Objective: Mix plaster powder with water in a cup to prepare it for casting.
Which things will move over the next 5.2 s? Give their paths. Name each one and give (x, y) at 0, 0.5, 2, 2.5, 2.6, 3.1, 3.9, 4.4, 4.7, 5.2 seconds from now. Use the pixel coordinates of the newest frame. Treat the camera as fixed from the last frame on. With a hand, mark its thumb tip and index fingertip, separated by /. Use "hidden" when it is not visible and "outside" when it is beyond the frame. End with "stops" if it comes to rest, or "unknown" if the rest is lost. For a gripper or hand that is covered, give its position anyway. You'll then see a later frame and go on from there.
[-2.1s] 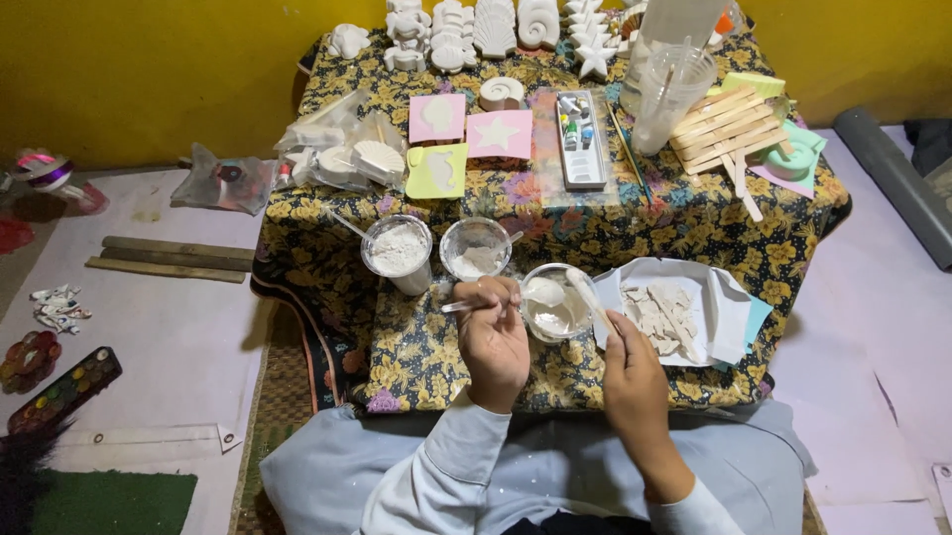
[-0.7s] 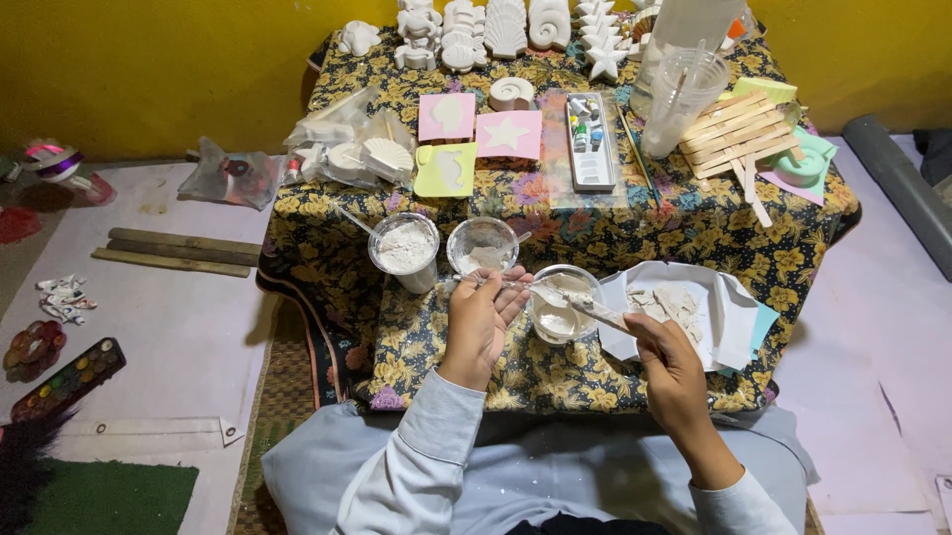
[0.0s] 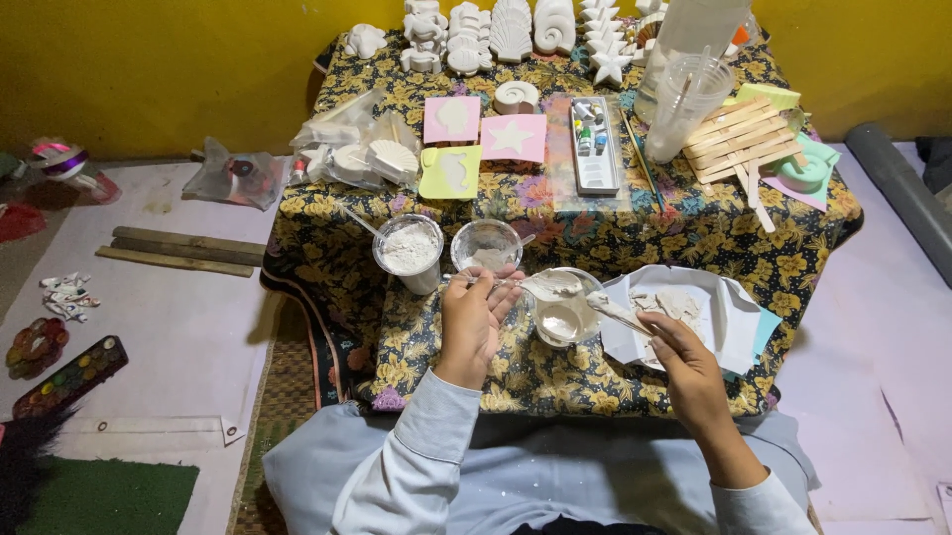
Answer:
clear plastic cup of plaster mix: (565, 308) (565, 308) (565, 308) (565, 308) (565, 308) (575, 304) (584, 303) (584, 326) (585, 324) (581, 331)
clear plastic spoon: (513, 284) (522, 283) (566, 290) (566, 302) (569, 311) hidden hidden hidden hidden hidden
plaster-coated wooden stick: (620, 314) (617, 314) hidden hidden hidden hidden hidden (697, 328) stops
left hand: (486, 269)/(483, 269) (494, 267)/(490, 265) (574, 298)/(573, 298) (563, 320)/(549, 299) (562, 335)/(524, 307) (594, 342)/(561, 290) (600, 337)/(574, 285) (587, 347)/(576, 297) stops
right hand: (658, 337)/(642, 312) (656, 336)/(631, 325) (579, 296)/(566, 281) (579, 308)/(570, 295) (580, 311)/(572, 300) (580, 313)/(573, 308) (589, 300)/(584, 303) (586, 324)/(580, 325) stops

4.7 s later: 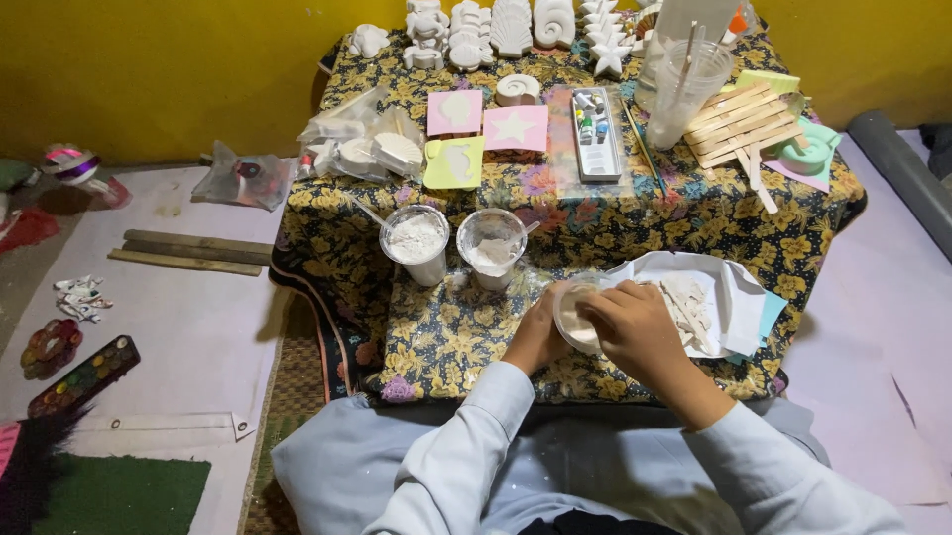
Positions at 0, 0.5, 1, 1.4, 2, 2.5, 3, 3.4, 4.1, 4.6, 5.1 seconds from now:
clear plastic cup of plaster mix: (585, 315) (581, 322) (574, 333) (577, 329) (577, 329) (577, 330) (577, 326) (578, 324) (582, 321) (589, 318) (590, 317)
right hand: (584, 307)/(581, 306) (585, 309)/(581, 311) (585, 314)/(582, 320) (584, 308)/(579, 310) (585, 314)/(578, 316) (586, 312)/(581, 306) (586, 305)/(579, 301) (591, 300)/(585, 298) (597, 300)/(589, 298) (625, 331)/(612, 313) (625, 355)/(621, 343)

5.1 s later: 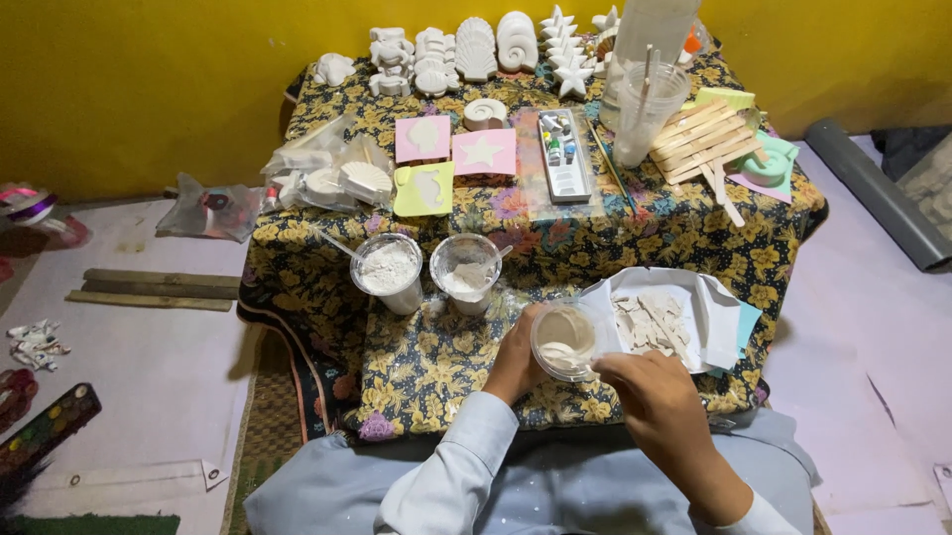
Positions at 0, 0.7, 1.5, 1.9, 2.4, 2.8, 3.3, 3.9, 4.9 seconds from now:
clear plastic cup of plaster mix: (567, 339) (549, 310) (550, 317) (552, 306) (545, 299) stops
clear plastic spoon: (501, 254) (501, 254) (489, 248) (500, 244) (513, 235) (582, 246) (538, 243) (496, 248) (574, 271)
left hand: (569, 359)/(550, 307) (569, 354)/(531, 303) (571, 351)/(527, 298) (575, 349)/(532, 300) (562, 335)/(521, 291) (560, 335)/(518, 292) (562, 336)/(515, 291) stops
right hand: (600, 379)/(596, 367) (556, 301)/(564, 260) (487, 234)/(494, 242) (515, 216)/(513, 231) (567, 198)/(553, 207) (645, 214)/(626, 221) (579, 243)/(568, 241) (500, 225)/(494, 238) (622, 243)/(609, 253)

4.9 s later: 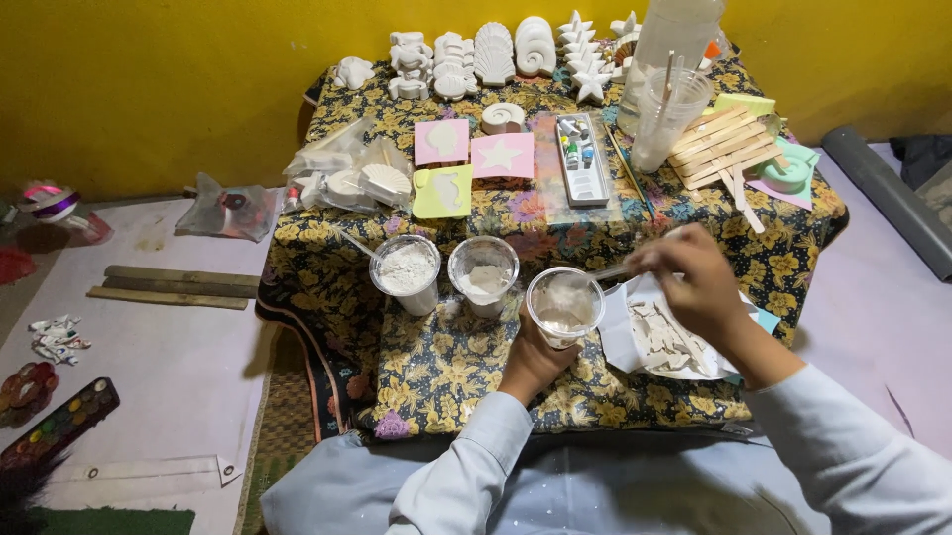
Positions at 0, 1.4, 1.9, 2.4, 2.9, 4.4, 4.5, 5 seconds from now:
clear plastic cup of plaster mix: (564, 306) (573, 327) (576, 332) (574, 316) stops
left hand: (582, 349)/(535, 298) (584, 348)/(557, 304) (582, 345)/(561, 303) (582, 350)/(556, 304) stops
right hand: (647, 248)/(633, 258) (583, 333)/(583, 334) (588, 340)/(586, 333) (604, 331)/(580, 329) (581, 323)/(573, 319) (580, 315)/(571, 310) (575, 326)/(565, 321) (583, 311)/(575, 311)

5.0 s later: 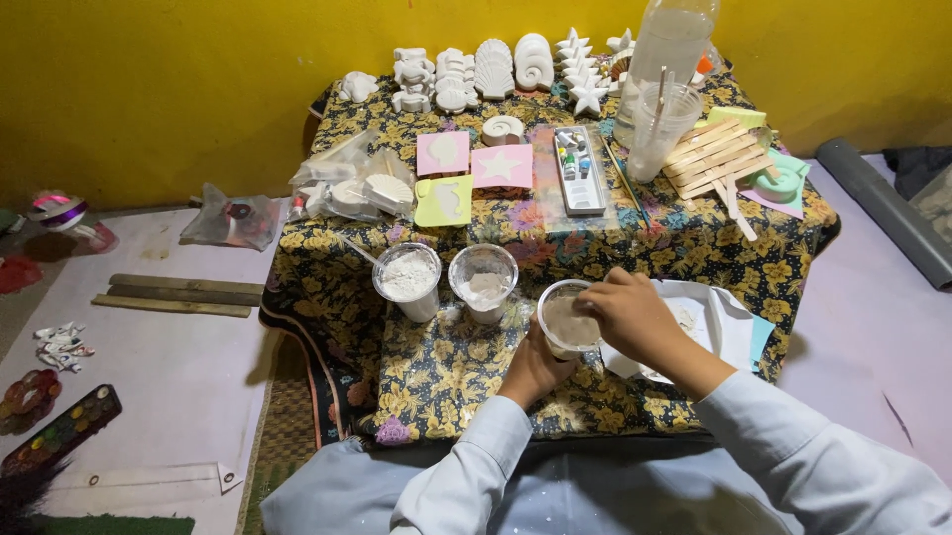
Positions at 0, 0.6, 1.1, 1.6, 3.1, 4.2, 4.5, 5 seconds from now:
clear plastic cup of plaster mix: (571, 317) (570, 315) (565, 314) (570, 316) (584, 356) (582, 353) (584, 347) (585, 326)
left hand: (581, 359)/(551, 306) (581, 357)/(553, 305) (579, 357)/(549, 307) (578, 358)/(548, 306) (583, 361)/(570, 313) stops
right hand: (581, 315)/(573, 315) (580, 319)/(570, 318) (570, 320)/(558, 317) (580, 317)/(572, 315) (629, 373)/(623, 372) (607, 360)/(604, 368) (602, 343)/(587, 344) (590, 327)/(585, 326)

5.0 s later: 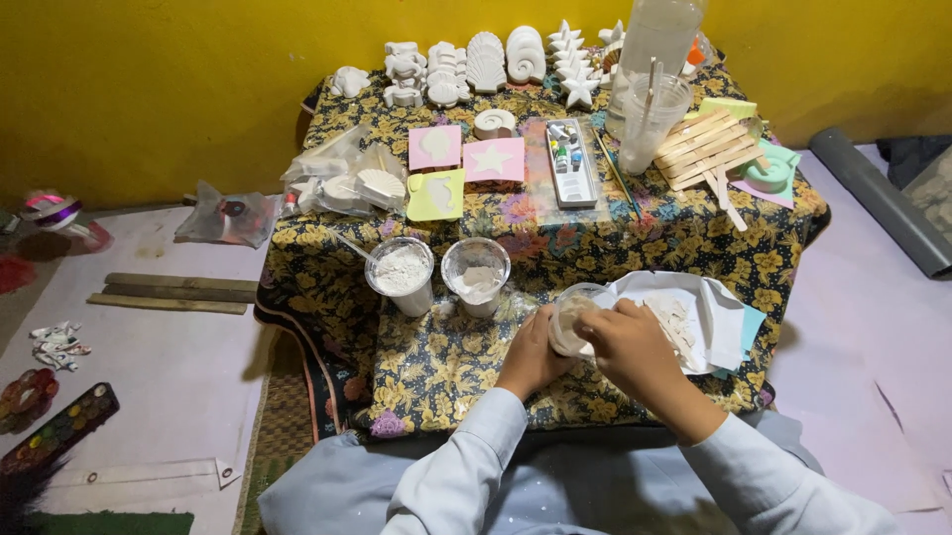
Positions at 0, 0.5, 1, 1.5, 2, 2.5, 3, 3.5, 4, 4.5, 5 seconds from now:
clear plastic cup of plaster mix: (579, 324) (581, 323) (580, 319) (578, 318) (578, 332) (580, 336) (565, 325) (556, 306) (548, 316) (554, 323) (545, 309)
clear plastic spoon: hidden hidden hidden hidden (586, 347) (577, 352) (582, 342) (577, 301) (565, 307) (573, 311) (561, 300)
stacked green and pink silicone molds: (769, 171) (769, 171) (769, 171) (769, 171) (769, 171) (769, 171) (769, 171) (769, 171) (769, 171) (786, 167) (820, 157)
left hand: (578, 356)/(560, 313) (580, 359)/(557, 312) (576, 359)/(559, 313) (580, 357)/(557, 309) (578, 354)/(558, 309) (576, 356)/(560, 311) (574, 344)/(552, 303) (577, 340)/(536, 304) (573, 347)/(525, 303) (578, 352)/(531, 305) (569, 340)/(534, 299)
right hand: (583, 326)/(577, 325) (578, 314)/(578, 313) (578, 311)/(578, 317) (580, 314)/(575, 317) (601, 334)/(583, 331) (587, 342)/(580, 341) (613, 345)/(604, 342) (665, 269)/(667, 223) (801, 196)/(803, 217) (796, 206)/(812, 209) (836, 194)/(835, 172)

